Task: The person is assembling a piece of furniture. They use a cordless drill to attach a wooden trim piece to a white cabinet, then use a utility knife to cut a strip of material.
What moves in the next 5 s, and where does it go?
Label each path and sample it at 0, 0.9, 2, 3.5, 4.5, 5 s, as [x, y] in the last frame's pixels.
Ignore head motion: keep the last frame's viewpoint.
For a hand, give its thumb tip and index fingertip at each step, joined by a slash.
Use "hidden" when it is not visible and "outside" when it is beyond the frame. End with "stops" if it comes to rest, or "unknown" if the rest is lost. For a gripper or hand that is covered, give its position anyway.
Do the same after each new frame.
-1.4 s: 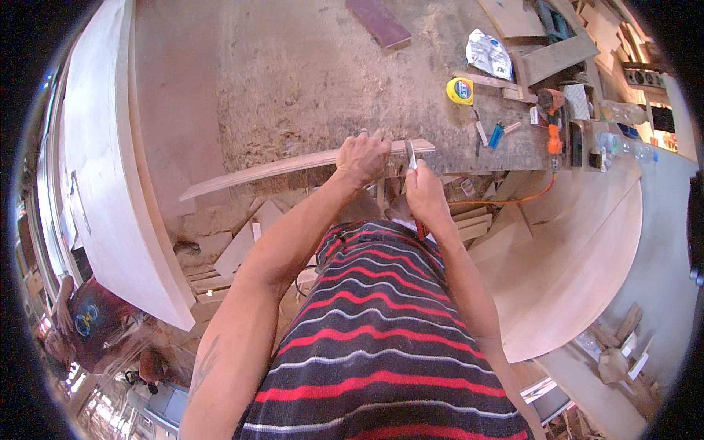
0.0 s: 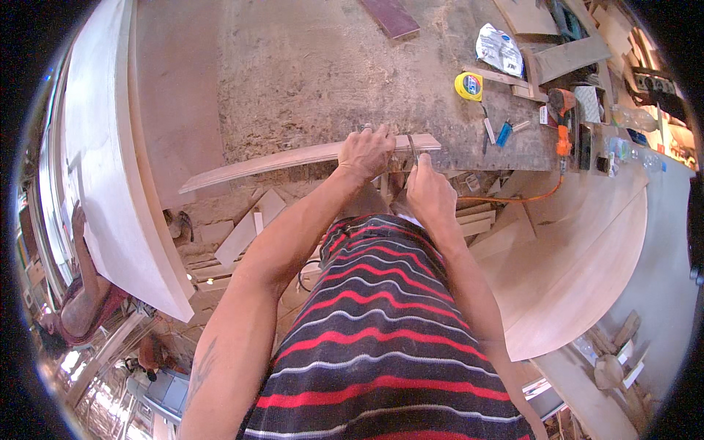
right hand: [415, 168]/[424, 165] [412, 170]/[420, 168] [416, 169]/[421, 173] [416, 161]/[421, 160] [406, 154]/[411, 157] [409, 160]/[417, 161]

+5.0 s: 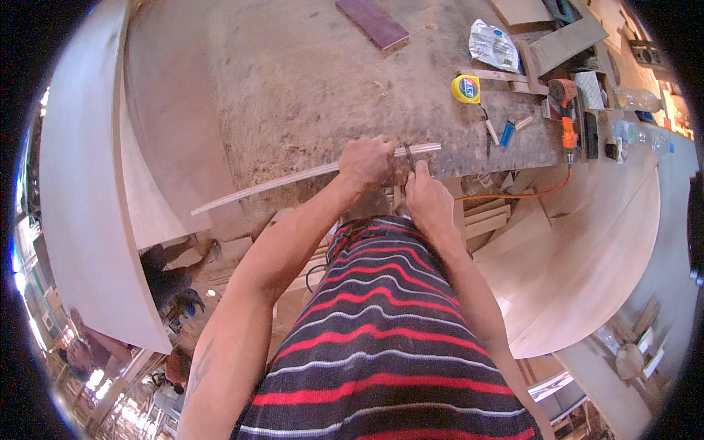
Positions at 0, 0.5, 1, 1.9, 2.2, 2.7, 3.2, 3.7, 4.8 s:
long narrow plywood strip: [319, 169] [318, 171] [318, 171] [315, 167] [315, 168] [302, 173] [317, 170] stops
red utility knife: [412, 166] [415, 167] [413, 167] [453, 168] [423, 167] [417, 166] [422, 162] [418, 165] [425, 159]
right hand: [411, 173]/[419, 172] [412, 173]/[421, 171] [412, 175]/[420, 174] [444, 169]/[452, 166] [419, 173]/[424, 171] [409, 172]/[412, 171] [418, 168]/[422, 169] [416, 169]/[420, 172] [420, 166]/[428, 165]

